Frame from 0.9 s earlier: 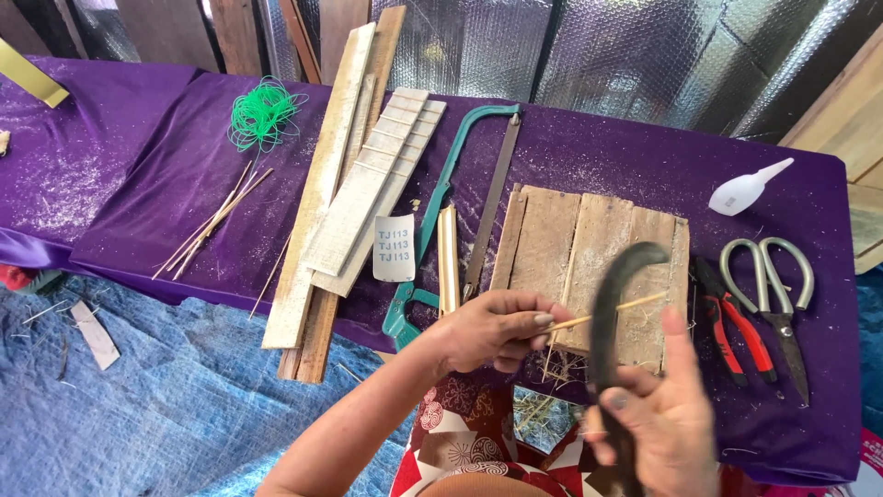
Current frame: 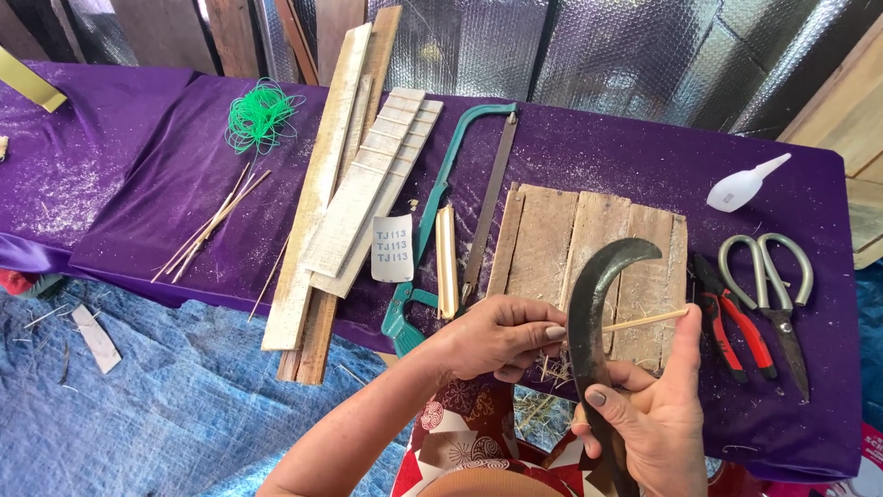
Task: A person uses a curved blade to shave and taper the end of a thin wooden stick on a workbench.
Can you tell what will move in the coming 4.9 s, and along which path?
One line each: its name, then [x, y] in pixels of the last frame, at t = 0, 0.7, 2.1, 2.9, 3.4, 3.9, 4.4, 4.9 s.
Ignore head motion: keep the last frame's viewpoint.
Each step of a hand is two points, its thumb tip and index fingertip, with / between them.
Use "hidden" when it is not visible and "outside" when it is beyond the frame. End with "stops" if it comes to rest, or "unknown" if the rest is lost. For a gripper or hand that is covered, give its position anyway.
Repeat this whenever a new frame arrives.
curved metal blade: [586, 348] [593, 347] [633, 348] [622, 350] [627, 347] [594, 353] [596, 355] [573, 359]
thin wooden stick: [610, 329] [613, 327] [577, 341] [582, 335] [575, 334] [615, 326] [632, 326] [634, 329]
left hand: [560, 329]/[571, 344] [549, 334]/[572, 336] [528, 346]/[555, 337] [528, 339]/[552, 338] [519, 335]/[546, 332] [562, 329]/[580, 334] [559, 346]/[589, 336] [560, 343]/[574, 360]
right hand: [595, 386]/[696, 310] [602, 390]/[686, 310] [634, 384]/[658, 325] [626, 386]/[656, 320] [629, 385]/[651, 322] [600, 389]/[629, 316] [601, 395]/[628, 312] [582, 399]/[602, 328]

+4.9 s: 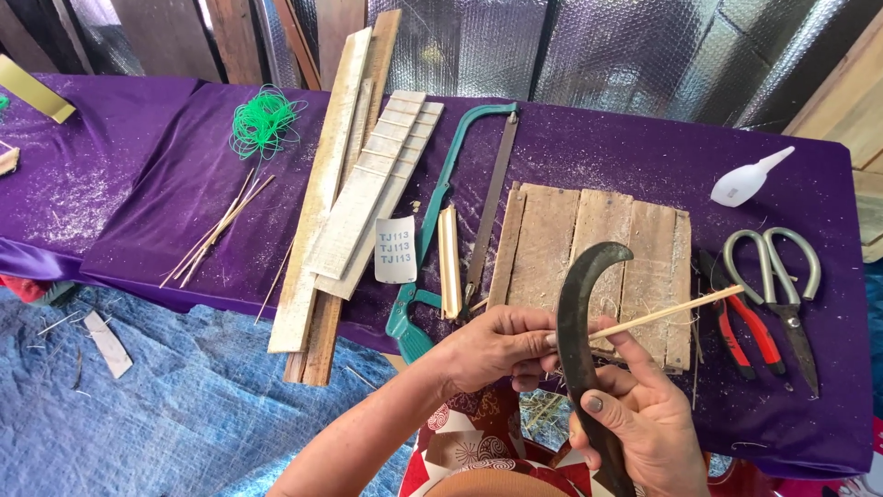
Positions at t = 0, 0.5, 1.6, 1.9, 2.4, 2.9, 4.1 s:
curved metal blade: [575, 355] [642, 346] [594, 353] [636, 344] [576, 357] [586, 375] [634, 376]
thin wooden stick: [635, 323] [606, 335] [623, 331] [607, 334] [629, 339] [639, 347] [605, 355]
left hand: [561, 338]/[576, 355] [530, 349]/[564, 342] [544, 340]/[573, 338] [529, 346]/[561, 343] [560, 347]/[573, 365] [549, 353]/[580, 353] [548, 371]/[569, 365]
right hand: [585, 394]/[604, 323] [646, 378]/[698, 299] [603, 389]/[677, 305] [642, 380]/[736, 304] [586, 398]/[664, 307] [603, 427]/[621, 324] [636, 412]/[646, 336]

